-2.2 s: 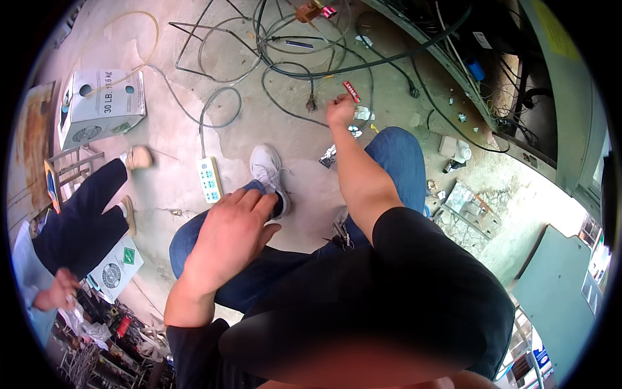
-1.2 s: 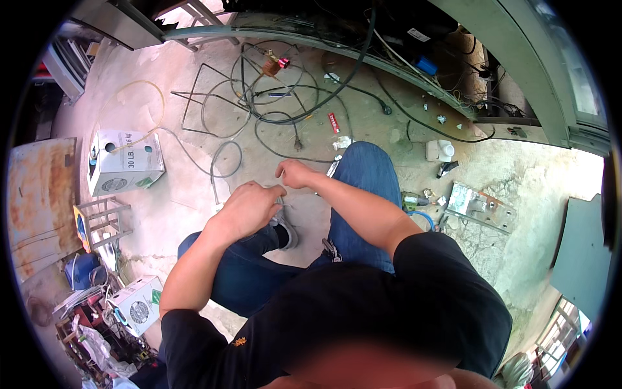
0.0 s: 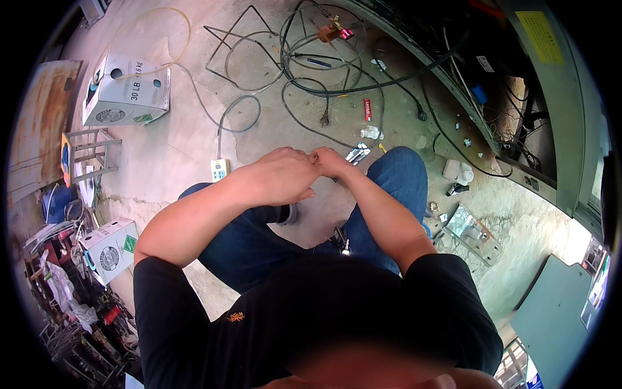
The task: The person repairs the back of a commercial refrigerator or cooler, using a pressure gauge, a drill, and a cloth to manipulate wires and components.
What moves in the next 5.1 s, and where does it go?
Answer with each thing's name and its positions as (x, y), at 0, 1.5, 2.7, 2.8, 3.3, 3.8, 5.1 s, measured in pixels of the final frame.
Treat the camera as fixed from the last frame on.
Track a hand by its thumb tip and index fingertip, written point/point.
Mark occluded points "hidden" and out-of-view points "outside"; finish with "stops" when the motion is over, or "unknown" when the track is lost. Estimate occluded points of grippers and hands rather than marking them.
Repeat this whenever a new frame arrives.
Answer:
brass pressure gauge valve with red knob and black hose: (332, 31) (332, 31) (330, 30) (326, 33) (332, 32) (316, 25) (333, 119)
dark power cord with plug: (325, 118) (317, 108) (350, 143) stops
left hand: (305, 194)/(313, 174) (299, 225)/(313, 204) (305, 222)/(310, 211) (305, 222)/(310, 211) (305, 225)/(309, 214) (306, 232)/(307, 223) (298, 198)/(308, 173)
right hand: (308, 167)/(311, 161) (315, 119)/(317, 109) (331, 29)/(348, 27) (327, 32)/(340, 33) (338, 27)/(343, 35) (319, 30)/(327, 28) (346, 138)/(345, 134)

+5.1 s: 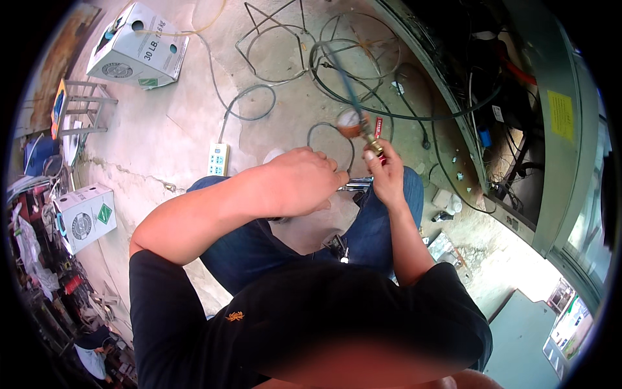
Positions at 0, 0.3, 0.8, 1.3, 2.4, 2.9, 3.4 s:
brass pressure gauge valve with red knob and black hose: (360, 131) (373, 165) (348, 146) (351, 148) (353, 154) stops
left hand: (320, 202)/(333, 180) (323, 189)/(349, 164) (320, 188)/(341, 163) (318, 189)/(335, 166) (321, 193)/(338, 171) (318, 192)/(337, 169) (326, 194)/(346, 172)
right hand: (366, 152)/(365, 148) (334, 166)/(335, 158) (309, 153)/(312, 145) (314, 152)/(316, 145) (314, 156)/(315, 150) stops

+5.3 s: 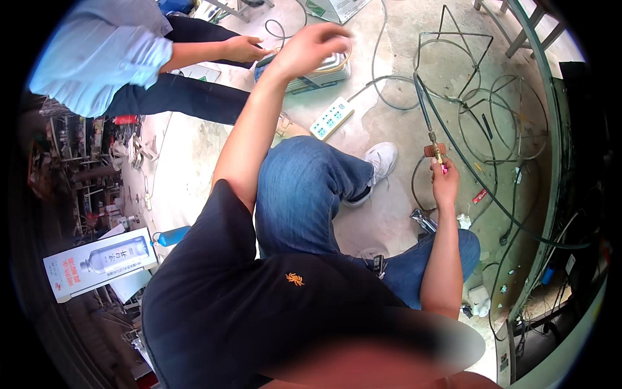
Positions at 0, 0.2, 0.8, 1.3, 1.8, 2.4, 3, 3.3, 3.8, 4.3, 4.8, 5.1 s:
brass pressure gauge valve with red knob and black hose: (436, 154) (437, 159) (435, 166) (434, 161) (449, 145) (467, 166) (459, 147) (456, 146) (450, 141) stops
yellow vacuum pump hose: (340, 64) (332, 70) (309, 71) (299, 42) outside (371, 47) (364, 134) (365, 136) (369, 137) (372, 139) (372, 139) (376, 142)
left hand: (363, 65)/(365, 58) (309, 65)/(309, 71) (267, 73)/(268, 73) (274, 23)/(283, 18) outside (452, 136)/(432, 120) (416, 151)/(400, 146) (419, 153)/(400, 152) (424, 144)/(417, 149) (425, 144)/(420, 143) (425, 148)/(420, 141) (427, 151)/(421, 142)
right hand: (437, 162)/(437, 165) (434, 166)/(435, 170) (432, 175)/(434, 177) (431, 171)/(433, 171) (444, 152)/(445, 150) (474, 173)/(466, 170) (442, 154)/(438, 152) (439, 152)/(437, 149) stops

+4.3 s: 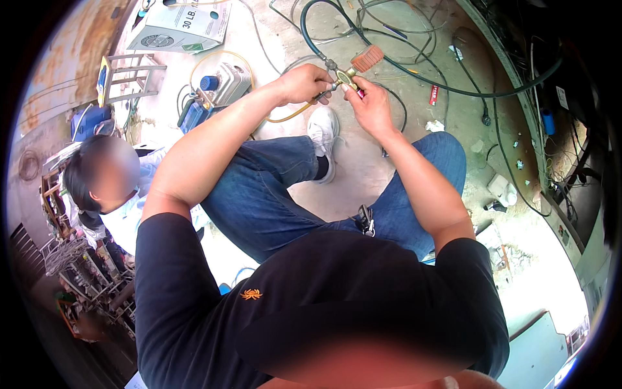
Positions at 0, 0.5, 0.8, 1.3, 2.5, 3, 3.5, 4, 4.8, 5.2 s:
brass pressure gauge valve with red knob and black hose: (354, 71) (356, 71) (354, 70) (366, 67) (357, 74) (360, 74) (360, 72) (365, 78) (363, 76) (373, 77)
yellow vacuum pump hose: (282, 120) (283, 119) (288, 118) (299, 112) (294, 118) (298, 116) (290, 118) (292, 121) (290, 115) (246, 85)
left hand: (333, 89)/(331, 91) (337, 92)/(331, 89) (340, 93)/(331, 90) (348, 81)/(353, 78) (341, 99)/(338, 93) (344, 95)/(338, 90) (347, 92)/(342, 98) (347, 94)/(338, 101) (348, 93)/(336, 98) (352, 89)/(337, 92)
right hand: (345, 87)/(348, 84) (345, 88)/(348, 84) (345, 86)/(346, 84) (354, 84)/(351, 84) (352, 83)/(360, 65) (356, 80)/(363, 63) (356, 78)/(361, 63) (353, 75)/(355, 78) (351, 72)/(355, 77) (363, 70)/(366, 75)

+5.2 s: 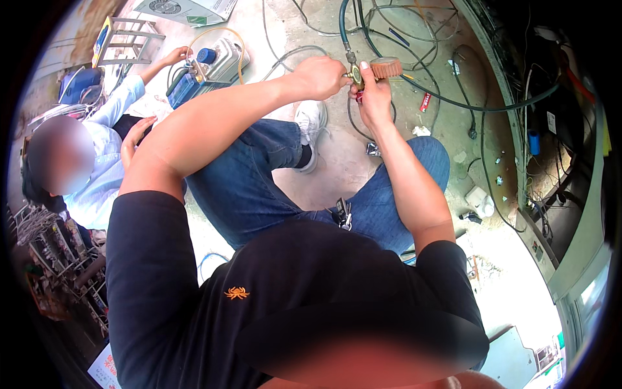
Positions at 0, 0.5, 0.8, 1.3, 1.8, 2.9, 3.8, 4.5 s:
brass pressure gauge valve with red knob and black hose: (370, 73) (380, 72) (367, 64) (369, 67) (376, 70) (362, 73) (342, 54) (326, 31)
yellow vacuum pump hose: (242, 63) (267, 85) stops
left hand: (348, 81)/(333, 82) (364, 56)/(363, 59) (351, 49)/(351, 51) (351, 50)/(355, 52) (358, 57)/(361, 57) (346, 53)/(348, 60) (318, 28)/(319, 31) (314, 16)/(307, 9)
right hand: (363, 64)/(363, 70) (372, 66)/(364, 71) (355, 85)/(348, 80) (350, 85)/(353, 78) (354, 89)/(354, 77) (359, 82)/(370, 60) (365, 89)/(375, 79) (361, 98)/(368, 91)

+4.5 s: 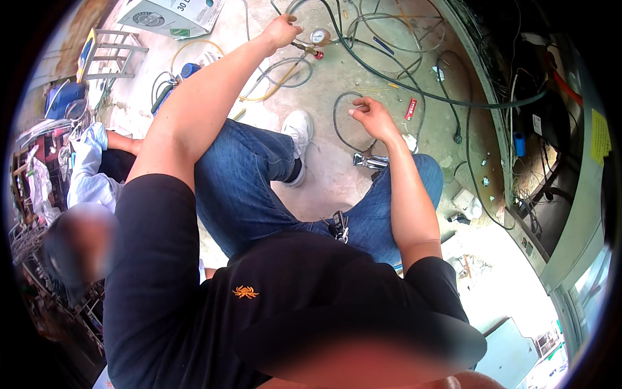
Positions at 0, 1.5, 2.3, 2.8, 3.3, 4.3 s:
left hand: (303, 28)/(295, 21) (295, 66)/(293, 61) (267, 67)/(264, 63) (170, 80)/(165, 86) (167, 77)/(159, 87) (181, 77)/(175, 81)
right hand: (351, 112)/(357, 104) (344, 118)/(349, 110) (328, 121)/(331, 112) (322, 129)/(325, 115) (382, 144)/(389, 126) (363, 201)/(384, 189)

